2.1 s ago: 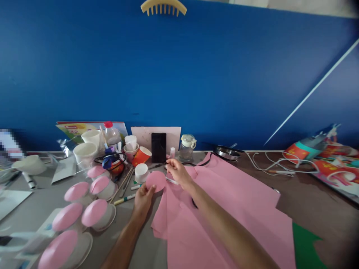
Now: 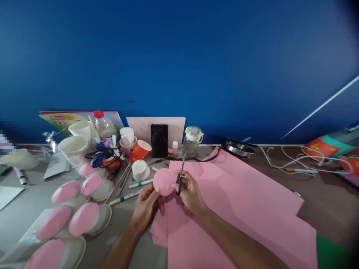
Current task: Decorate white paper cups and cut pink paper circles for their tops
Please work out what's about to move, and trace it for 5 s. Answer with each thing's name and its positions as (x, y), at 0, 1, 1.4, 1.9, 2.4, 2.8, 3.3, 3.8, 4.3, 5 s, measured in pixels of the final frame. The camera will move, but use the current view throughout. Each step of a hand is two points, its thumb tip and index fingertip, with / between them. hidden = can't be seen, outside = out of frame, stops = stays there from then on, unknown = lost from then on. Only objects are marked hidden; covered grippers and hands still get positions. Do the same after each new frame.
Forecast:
pink paper circle: (164, 182) (148, 177) stops
black-handled scissors: (181, 176) (172, 194) (167, 203) (166, 209) (164, 205) stops
left hand: (162, 188)/(163, 192) (149, 181)/(146, 183) (144, 180)/(141, 181) (146, 181)/(144, 180) stops

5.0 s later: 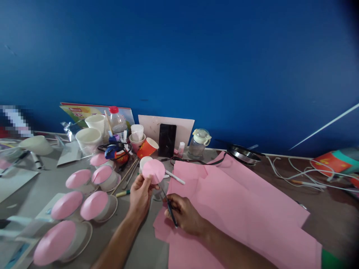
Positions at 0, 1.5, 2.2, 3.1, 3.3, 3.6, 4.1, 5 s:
pink paper circle: (154, 172) (155, 171) (151, 170) (162, 176) (163, 176) (163, 176) (163, 177) (172, 181)
black-handled scissors: (167, 200) (166, 198) (165, 199) (183, 176) (182, 179) (182, 179) (183, 181) (185, 177)
left hand: (154, 174)/(152, 176) (154, 175)/(152, 176) (151, 174)/(149, 177) (160, 178)/(158, 181) (159, 178)/(157, 182) (161, 179)/(158, 182) (162, 180)/(159, 182) (172, 187)/(169, 185)
right hand: (166, 212)/(164, 207) (164, 212)/(165, 207) (164, 213)/(163, 208) (181, 188)/(179, 183) (183, 190)/(183, 185) (184, 190)/(183, 190) (186, 192)/(185, 193) (178, 185)/(180, 192)

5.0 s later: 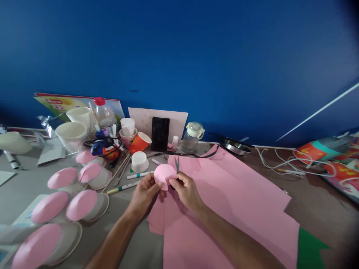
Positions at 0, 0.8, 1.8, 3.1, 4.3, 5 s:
pink paper circle: (165, 176) (173, 187) (165, 177) (160, 179) (158, 184) (158, 190)
pink and white glue stick: (175, 143) (175, 143) (175, 143) (175, 143) (196, 183) (181, 197)
left hand: (166, 182)/(162, 180) (168, 191)/(168, 179) (161, 178)/(160, 183) (159, 178)/(156, 185) (152, 182)/(151, 172) (153, 199)/(158, 190)
right hand: (171, 180)/(174, 186) (176, 178)/(174, 164) (171, 182)/(170, 172) (179, 155)/(178, 151) (202, 178)/(188, 168) (184, 189)/(179, 186)

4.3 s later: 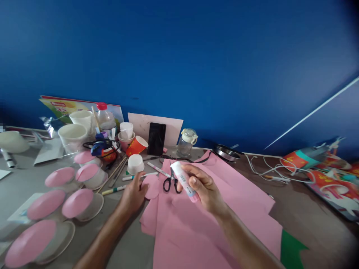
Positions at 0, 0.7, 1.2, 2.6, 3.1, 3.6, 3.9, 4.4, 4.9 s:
pink paper circle: (152, 186) (152, 192) (152, 199) (154, 207) stops
pink and white glue stick: (185, 182) (173, 196) (171, 188) (169, 213) (168, 212) (170, 215) (170, 209) (170, 216) (170, 209)
left hand: (146, 184)/(146, 174) (147, 201)/(152, 192) (148, 212)/(154, 206) (149, 206)/(155, 188) stops
right hand: (191, 178)/(180, 169) (176, 188)/(171, 186) (178, 188)/(169, 182) (166, 220)/(159, 214) (166, 219)/(160, 214) (167, 224)/(159, 217) (167, 219)/(160, 212) (168, 223)/(160, 217) (167, 220)/(159, 212)

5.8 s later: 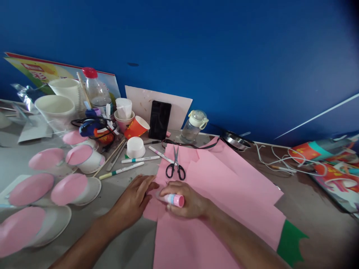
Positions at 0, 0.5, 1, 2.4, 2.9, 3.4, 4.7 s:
pink paper circle: (156, 194) (156, 194) (156, 194) (154, 197) (152, 192) (153, 184) (167, 171)
pink and white glue stick: (171, 199) (171, 201) (190, 170) (184, 133) (172, 130) stops
left hand: (149, 192)/(157, 176) (149, 192)/(158, 176) (148, 192)/(158, 177) (148, 188)/(148, 189) (146, 186)/(145, 191) (145, 184)/(143, 188) (163, 173)/(159, 176)
right hand: (169, 207)/(161, 198) (168, 210)/(159, 201) (184, 176)/(183, 159) (179, 136)/(181, 134) (172, 133)/(173, 132) (175, 143)/(175, 140) (176, 169)/(173, 171)

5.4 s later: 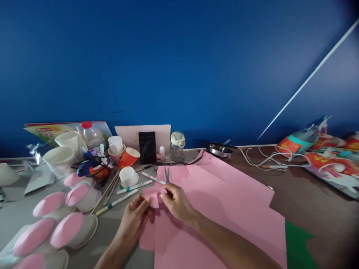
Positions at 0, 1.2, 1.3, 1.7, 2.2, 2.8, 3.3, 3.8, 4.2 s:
pink paper circle: (154, 197) (154, 198) (154, 198) (155, 199) (155, 200) (155, 202) (154, 201) (153, 201) (151, 204)
left hand: (153, 197)/(149, 205) (157, 203)/(154, 205) (157, 203)/(153, 205) (160, 202)/(155, 204) (161, 202)/(158, 213) (159, 202)/(155, 213) (160, 203)/(154, 215) (160, 202)/(155, 217) (157, 205)/(154, 214)
right hand: (163, 194)/(161, 198) (161, 190)/(165, 202) (161, 191)/(163, 202) (161, 190)/(162, 204) (160, 191)/(167, 204) (160, 198)/(159, 204) (157, 196)/(160, 205) (156, 199)/(159, 206) (154, 201)/(158, 204)

